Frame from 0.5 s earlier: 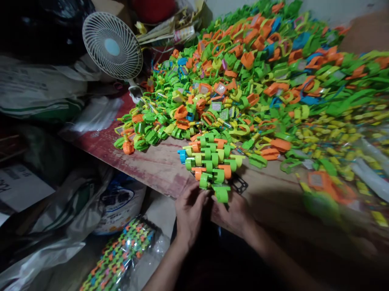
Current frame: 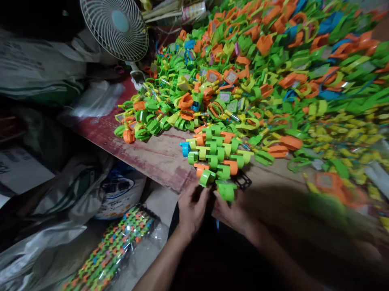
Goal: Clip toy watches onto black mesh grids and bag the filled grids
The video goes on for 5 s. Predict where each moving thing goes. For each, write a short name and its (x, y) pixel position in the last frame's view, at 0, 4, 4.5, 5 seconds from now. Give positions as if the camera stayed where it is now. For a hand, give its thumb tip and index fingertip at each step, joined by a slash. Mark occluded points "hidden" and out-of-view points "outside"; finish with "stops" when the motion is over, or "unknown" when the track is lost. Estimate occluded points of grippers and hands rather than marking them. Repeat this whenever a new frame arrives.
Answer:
green toy watch: (206, 178) (218, 226) (214, 224) (210, 223)
green toy watch: (227, 191) (249, 196) (241, 186) (232, 186)
yellow-capped candy tube: hidden (212, 181) (214, 197) (213, 200)
left hand: (207, 188)/(208, 182) (212, 185)/(214, 179) (211, 197)/(218, 187) (209, 198)/(216, 188)
right hand: (218, 192)/(214, 190) (242, 200)/(245, 206) (234, 200)/(226, 195) unknown

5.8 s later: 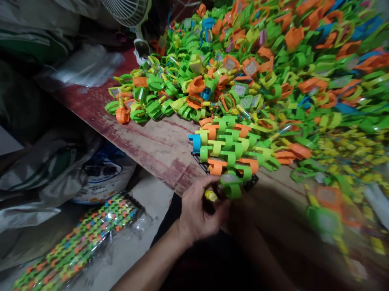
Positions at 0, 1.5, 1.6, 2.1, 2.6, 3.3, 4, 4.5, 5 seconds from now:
green toy watch: hidden hidden hidden hidden hidden hidden (248, 241) (252, 225) (244, 208)
green toy watch: (232, 186) hidden (223, 172) (224, 174) stops
yellow-capped candy tube: (210, 196) (210, 175) (209, 178) (205, 186) (210, 196) (182, 218) (235, 231) (282, 216) (272, 220)
left hand: (223, 197)/(217, 179) (230, 176)/(217, 170) (229, 177)/(215, 170) (220, 187)/(212, 181) (218, 207)/(217, 196) (199, 222)/(192, 214) (261, 243)/(248, 208) (259, 224)/(258, 210) (255, 214)/(252, 208)

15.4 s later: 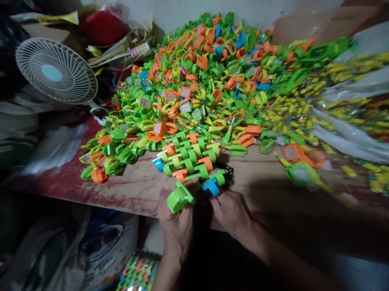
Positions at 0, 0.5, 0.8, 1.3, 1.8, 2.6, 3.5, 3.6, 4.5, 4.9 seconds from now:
green toy watch: (180, 198) (180, 216) (184, 210) (157, 230) (256, 174) (217, 170) hidden hidden hidden hidden
green toy watch: hidden hidden hidden hidden hidden hidden (236, 146) (236, 154) (241, 163) (236, 167)
left hand: (193, 194)/(196, 191) (200, 196)/(190, 194) (203, 193)/(192, 186) (179, 231)/(185, 215) (216, 223)/(206, 190) (210, 182)/(212, 170) (225, 171)/(209, 144) (220, 174)/(207, 146) (218, 179)/(208, 148) (214, 172)/(209, 148)
right hand: (213, 193)/(207, 201) (213, 196)/(207, 201) (214, 198)/(208, 201) (211, 226)/(202, 220) (243, 195)/(238, 193) (221, 179)/(213, 177) (245, 150)/(241, 147) (244, 155)/(240, 156) (241, 182)/(235, 178) (248, 180)/(245, 173)

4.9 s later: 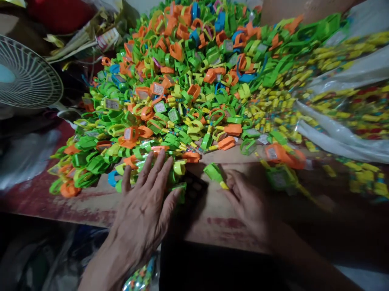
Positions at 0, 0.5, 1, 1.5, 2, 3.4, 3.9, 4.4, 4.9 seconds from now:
blue toy watch: hidden hidden hidden hidden hidden hidden (156, 220) (158, 219) (171, 207)
green toy watch: (213, 173) (200, 175) (193, 184) hidden hidden hidden hidden hidden hidden
green toy watch: hidden hidden hidden hidden hidden (193, 177) (191, 176) (192, 178) (197, 168)
green toy watch: (281, 179) (281, 179) (281, 179) (281, 179) (281, 179) (281, 179) (281, 179) (279, 179) (230, 178)
left hand: (177, 189)/(175, 159) (174, 189)/(175, 161) (175, 190)/(175, 161) (192, 184)/(183, 153) (190, 185)/(183, 156) (188, 192)/(183, 162) (115, 206)/(111, 161) (170, 226)/(170, 216) (168, 212)/(175, 214)
right hand: (225, 187)/(222, 179) (198, 184)/(191, 185) (198, 191)/(183, 188) (205, 172)/(194, 170) unknown

